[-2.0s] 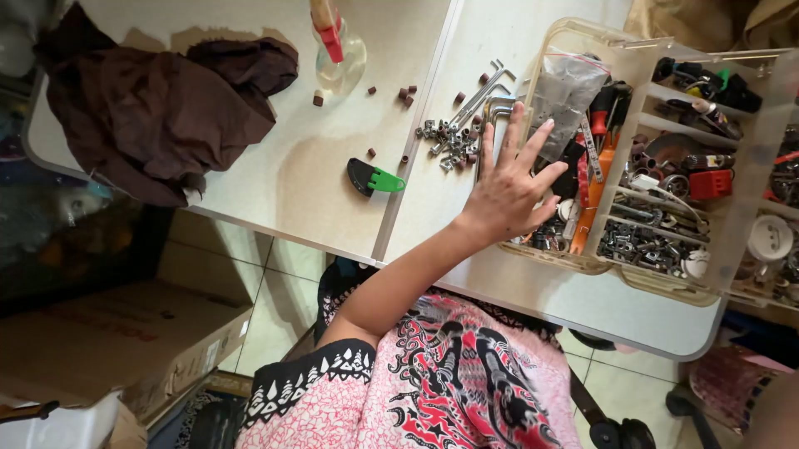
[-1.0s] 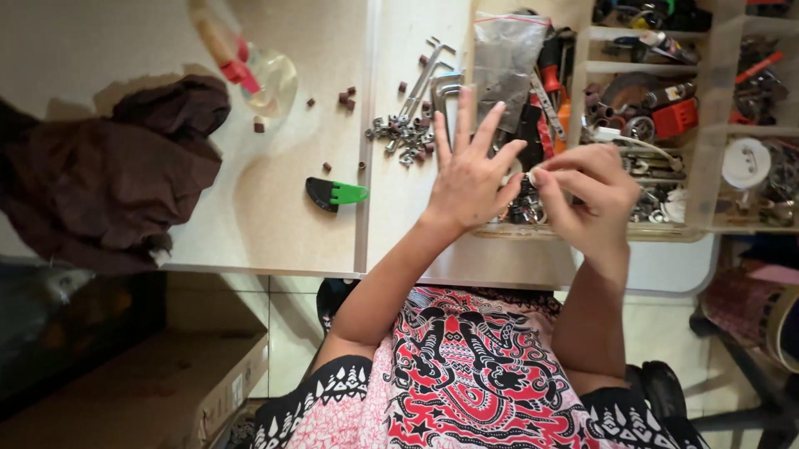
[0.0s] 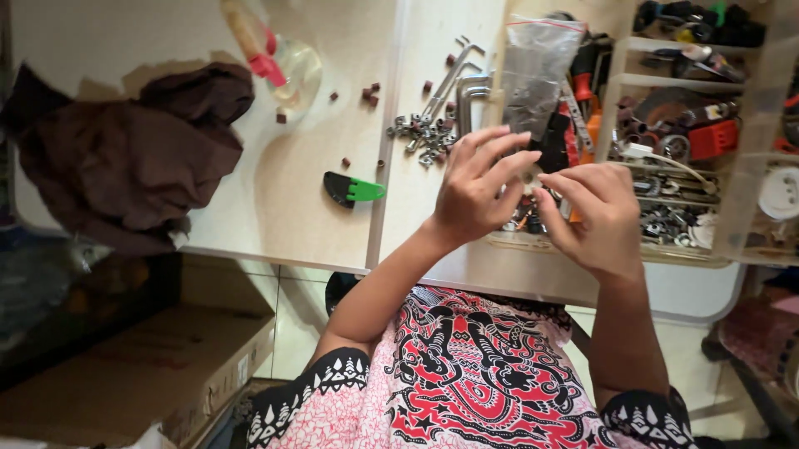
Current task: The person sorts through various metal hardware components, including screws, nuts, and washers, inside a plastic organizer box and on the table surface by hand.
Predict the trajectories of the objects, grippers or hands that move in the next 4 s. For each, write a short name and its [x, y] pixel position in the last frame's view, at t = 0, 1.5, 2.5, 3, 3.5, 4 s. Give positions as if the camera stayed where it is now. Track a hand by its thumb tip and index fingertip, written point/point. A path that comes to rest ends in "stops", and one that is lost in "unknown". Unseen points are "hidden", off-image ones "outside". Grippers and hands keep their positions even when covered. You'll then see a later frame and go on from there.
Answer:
left hand: [515, 172]/[531, 153] [425, 148]/[436, 128] [569, 184]/[575, 170] [577, 186]/[588, 173] [568, 181]/[581, 180] [573, 183]/[587, 177]
right hand: [542, 192]/[545, 178] [559, 183]/[564, 178] [581, 193]/[578, 182] [586, 191]/[585, 182] stops

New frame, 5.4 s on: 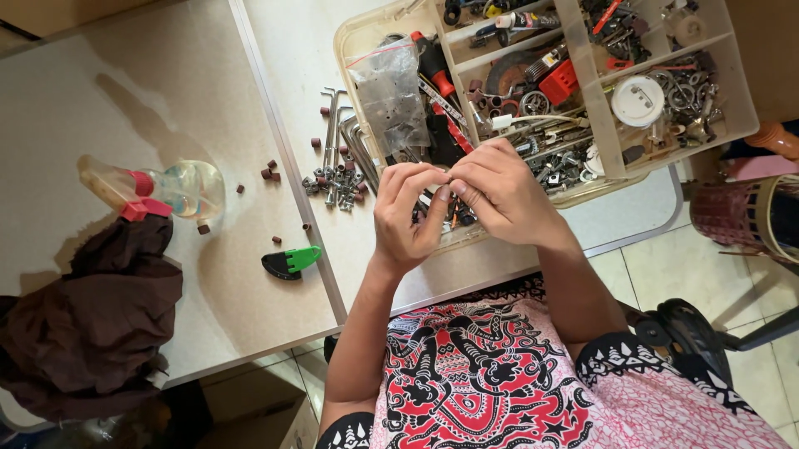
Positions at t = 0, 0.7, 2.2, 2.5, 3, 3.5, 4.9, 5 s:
small metal screw: [448, 178] [448, 172] [528, 165] [519, 169] [515, 170] [510, 174] hidden hidden
left hand: [446, 187]/[442, 176] [430, 183]/[439, 169] [459, 194]/[439, 147] stops
right hand: [457, 185]/[453, 177] [454, 184]/[454, 172] [538, 169]/[535, 160] [533, 175]/[526, 163] [524, 176]/[525, 162] [517, 182]/[517, 163] [527, 189]/[507, 172] [527, 190]/[505, 174]

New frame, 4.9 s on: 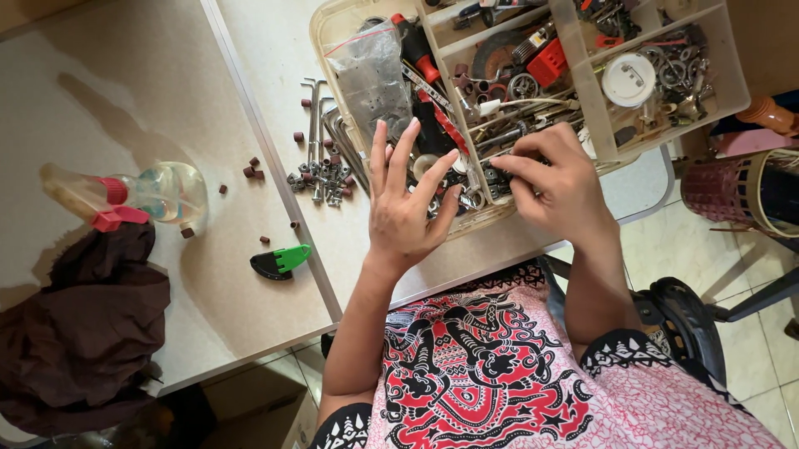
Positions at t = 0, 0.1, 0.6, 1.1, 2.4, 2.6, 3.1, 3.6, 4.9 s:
short silver bolt: hidden hidden hidden hidden hidden hidden hidden [319, 198] [416, 151]
right hand: [518, 177]/[497, 160] [519, 178]/[495, 163] [526, 173]/[501, 166] [454, 153]/[426, 148] [417, 168]/[394, 156] [416, 167]/[395, 154] [416, 166]/[396, 151] [416, 170]/[396, 152] [426, 158]/[420, 145]

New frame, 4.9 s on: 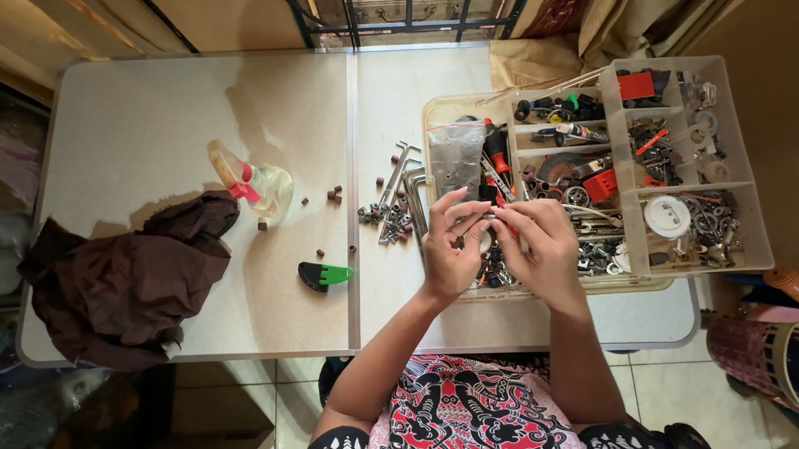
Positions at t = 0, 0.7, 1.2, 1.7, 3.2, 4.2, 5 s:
short silver bolt: [489, 216] [495, 217] [505, 213] [557, 236] [591, 250] [591, 252] [584, 250]
left hand: [483, 223]/[462, 189] [490, 225]/[476, 198] [485, 226]/[487, 216] [488, 232]/[494, 226] [496, 238]/[501, 233] stops
right hand: [497, 222]/[499, 210] [504, 220]/[502, 209] [512, 217]/[514, 207] [567, 239]/[573, 234] [592, 261]/[598, 255] [596, 263]/[598, 258] [595, 269]/[586, 255]

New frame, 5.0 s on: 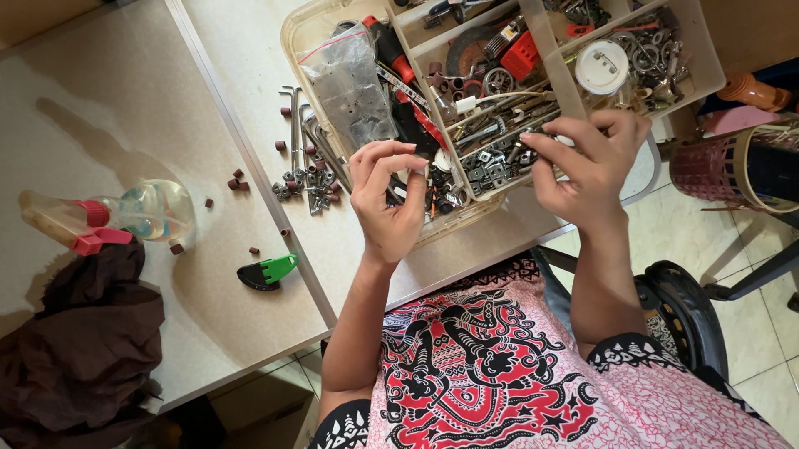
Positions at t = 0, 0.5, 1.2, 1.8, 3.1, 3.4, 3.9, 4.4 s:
left hand: [418, 168]/[419, 163] [419, 168]/[420, 164] [414, 171]/[416, 167] [401, 184]/[399, 187] [308, 230]/[297, 220] [318, 227]/[294, 213] [319, 226]/[299, 209] [322, 223]/[302, 211]
right hand: [540, 154]/[526, 142] [540, 149]/[523, 146] [553, 166]/[537, 158] [431, 150]/[403, 131] [426, 162]/[404, 155] [426, 162]/[406, 158] [422, 161]/[405, 158] [420, 167]/[402, 159]

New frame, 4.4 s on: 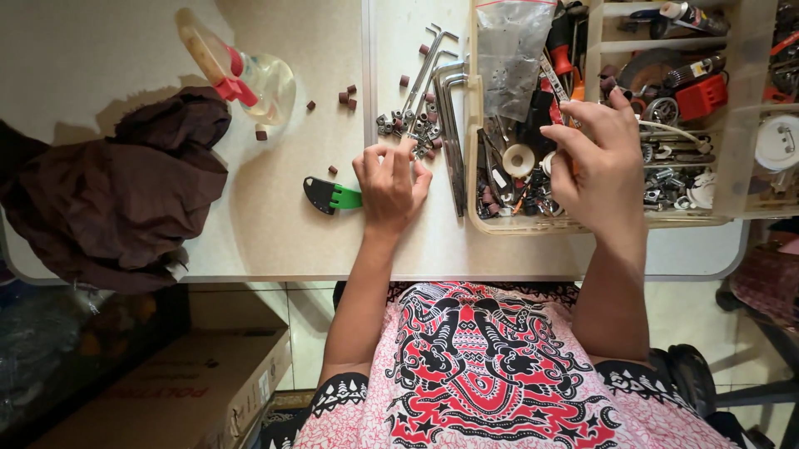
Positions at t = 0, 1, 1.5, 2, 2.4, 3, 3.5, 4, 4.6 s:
small silver fastener: hidden [414, 148] [430, 145] [524, 160] [635, 155] [642, 161] [652, 186] [649, 193] hidden
left hand: [416, 162]/[411, 140] [415, 155]/[406, 143] [430, 154]/[414, 144] [520, 169]/[503, 155] [620, 163]/[631, 140] [627, 169]/[648, 140] [631, 193]/[662, 171] [631, 201]/[656, 183] [621, 215]/[637, 190]
right hand: [562, 150]/[552, 134] [556, 145]/[554, 132] [594, 133]/[588, 118] [708, 142]/[702, 122] [764, 160]/[763, 138] [763, 143]/[761, 126] [767, 136]/[767, 126] [780, 128]/[781, 124] [788, 130]/[784, 128]

